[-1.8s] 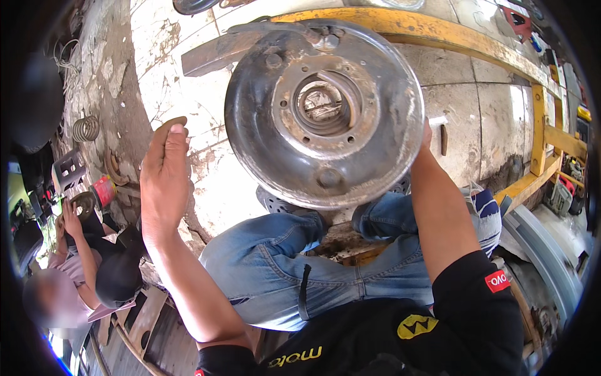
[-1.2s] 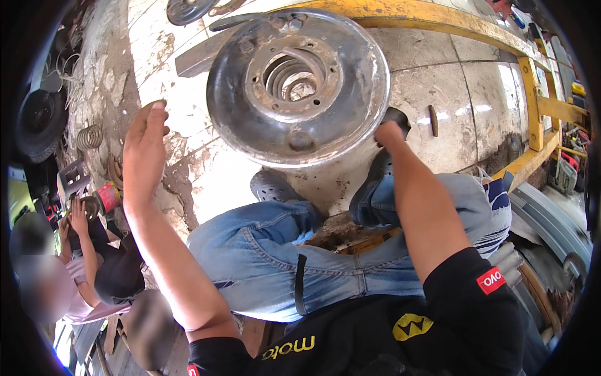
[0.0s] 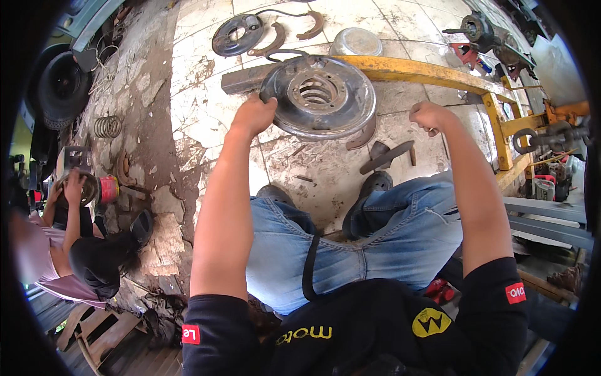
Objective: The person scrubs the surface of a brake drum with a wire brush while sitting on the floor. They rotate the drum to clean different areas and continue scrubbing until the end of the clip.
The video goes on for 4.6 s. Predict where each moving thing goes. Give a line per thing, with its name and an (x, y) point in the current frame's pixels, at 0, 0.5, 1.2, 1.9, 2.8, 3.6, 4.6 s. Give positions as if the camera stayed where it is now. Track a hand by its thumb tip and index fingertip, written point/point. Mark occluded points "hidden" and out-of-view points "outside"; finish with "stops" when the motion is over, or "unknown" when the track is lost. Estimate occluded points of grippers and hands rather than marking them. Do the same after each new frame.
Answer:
wire brush: (387, 157) (404, 123) stops
dark piece of sandpaper: (379, 152) (379, 152) (386, 118) (346, 116) (372, 94) (379, 91) (362, 113)
right hand: (415, 120)/(414, 122) (401, 141)/(401, 144) (382, 113)/(382, 113) (364, 149)/(345, 121) (371, 136)/(350, 112) (381, 119)/(365, 98) (374, 144)/(349, 124)

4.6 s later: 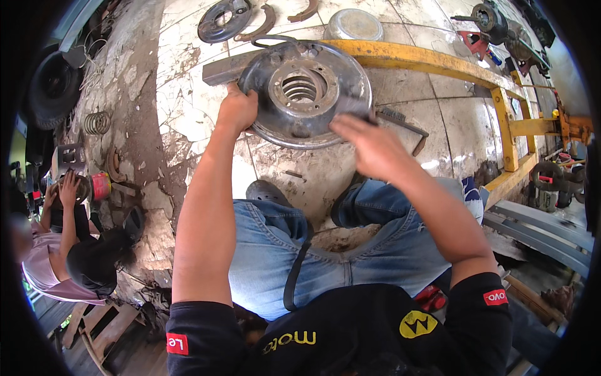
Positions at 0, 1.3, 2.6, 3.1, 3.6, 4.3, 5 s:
dark piece of sandpaper: (352, 111) (338, 123) (338, 124) (331, 120) (333, 124) (329, 124) (322, 122)
right hand: (368, 144)/(340, 120) (347, 157)/(319, 136) (356, 153)/(317, 139) (348, 152)/(312, 135) (354, 152)/(316, 141) (348, 154)/(307, 140) (337, 150)/(307, 140)

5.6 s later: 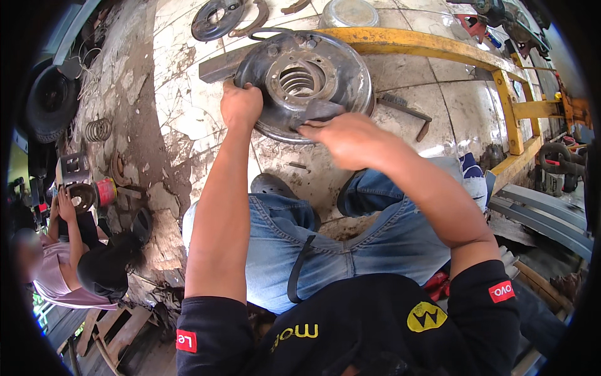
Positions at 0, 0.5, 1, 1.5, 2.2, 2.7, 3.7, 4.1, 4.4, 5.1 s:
dark piece of sandpaper: (320, 112) (317, 117) (308, 115) (319, 116) (314, 114) (324, 114) (322, 112) (323, 111) (319, 111) (329, 109)
right hand: (338, 144)/(306, 132) (342, 147)/(299, 132) (335, 149)/(298, 134) (346, 146)/(305, 133) (339, 147)/(303, 135) (346, 143)/(308, 132) (337, 144)/(305, 130) (340, 142)/(313, 132) (339, 141)/(308, 132) (347, 136)/(317, 130)

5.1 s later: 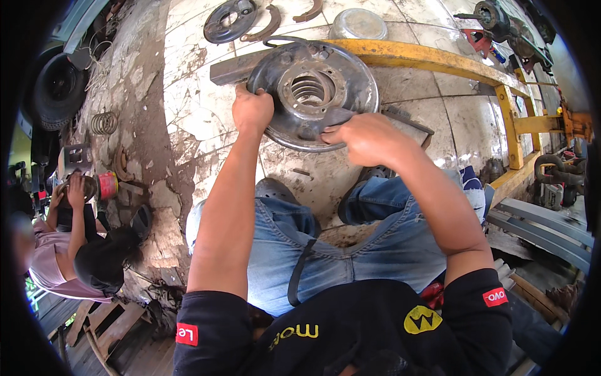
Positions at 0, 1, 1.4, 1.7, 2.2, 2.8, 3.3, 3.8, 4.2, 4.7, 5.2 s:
dark piece of sandpaper: (338, 118) (334, 121) (336, 123) (337, 125) (335, 125) (332, 124) (330, 128) (330, 123) (327, 125) (332, 122) (337, 123)
left hand: (259, 90)/(242, 88) (259, 90)/(242, 86) (259, 90)/(242, 86) (260, 90)/(244, 87) (260, 89)/(243, 85) (260, 90)/(245, 88) (260, 91)/(247, 88) (261, 90)/(247, 88) (263, 93)/(248, 91) (271, 88)/(259, 89) (266, 89)/(251, 87)
right hand: (354, 145)/(325, 138) (337, 153)/(319, 140) (340, 155)/(321, 136) (337, 153)/(326, 140) (339, 153)/(321, 138) (341, 158)/(316, 139) (336, 162)/(315, 137) (338, 161)/(315, 136) (336, 158)/(317, 140) (341, 148)/(327, 137) (337, 151)/(325, 137)

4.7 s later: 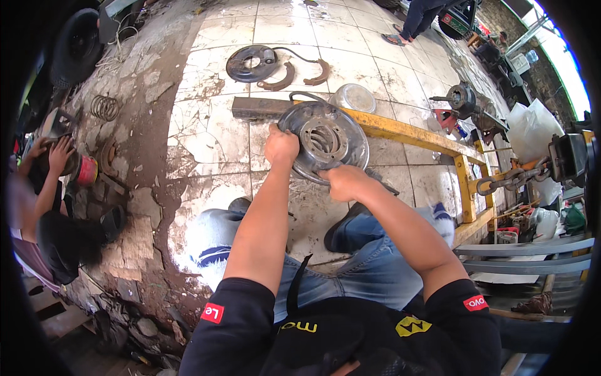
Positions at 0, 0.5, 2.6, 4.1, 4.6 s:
dark piece of sandpaper: (332, 166) (335, 168) (342, 178) (352, 171) (359, 164)
left hand: (286, 132)/(273, 130) (282, 131)/(267, 126) (281, 136)/(276, 133) (284, 151)/(275, 149) (278, 144)/(287, 148)
right hand: (337, 186)/(324, 179) (333, 189)/(323, 178) (346, 205)/(326, 185) (350, 202)/(338, 177) (361, 194)/(345, 174)

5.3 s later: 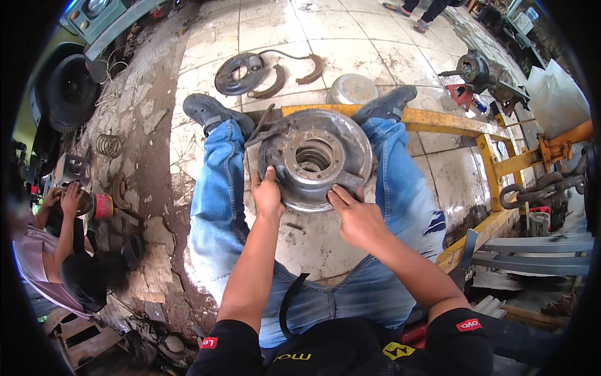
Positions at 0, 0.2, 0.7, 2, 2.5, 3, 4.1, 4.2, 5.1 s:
dark piece of sandpaper: (349, 183) (342, 189) (350, 180) (344, 192) (339, 193) (337, 194) (328, 192) stops
left hand: (269, 167)/(269, 162) (271, 166)/(270, 161) (279, 173)/(283, 172) (280, 169)/(277, 161) stops
right hand: (346, 218)/(336, 192) (342, 222)/(329, 196) (353, 215)/(338, 197) (344, 221)/(332, 202) (335, 220)/(326, 200) (341, 225)/(323, 202) (330, 225)/(316, 202) (329, 230)/(311, 207) (328, 224)/(316, 203)

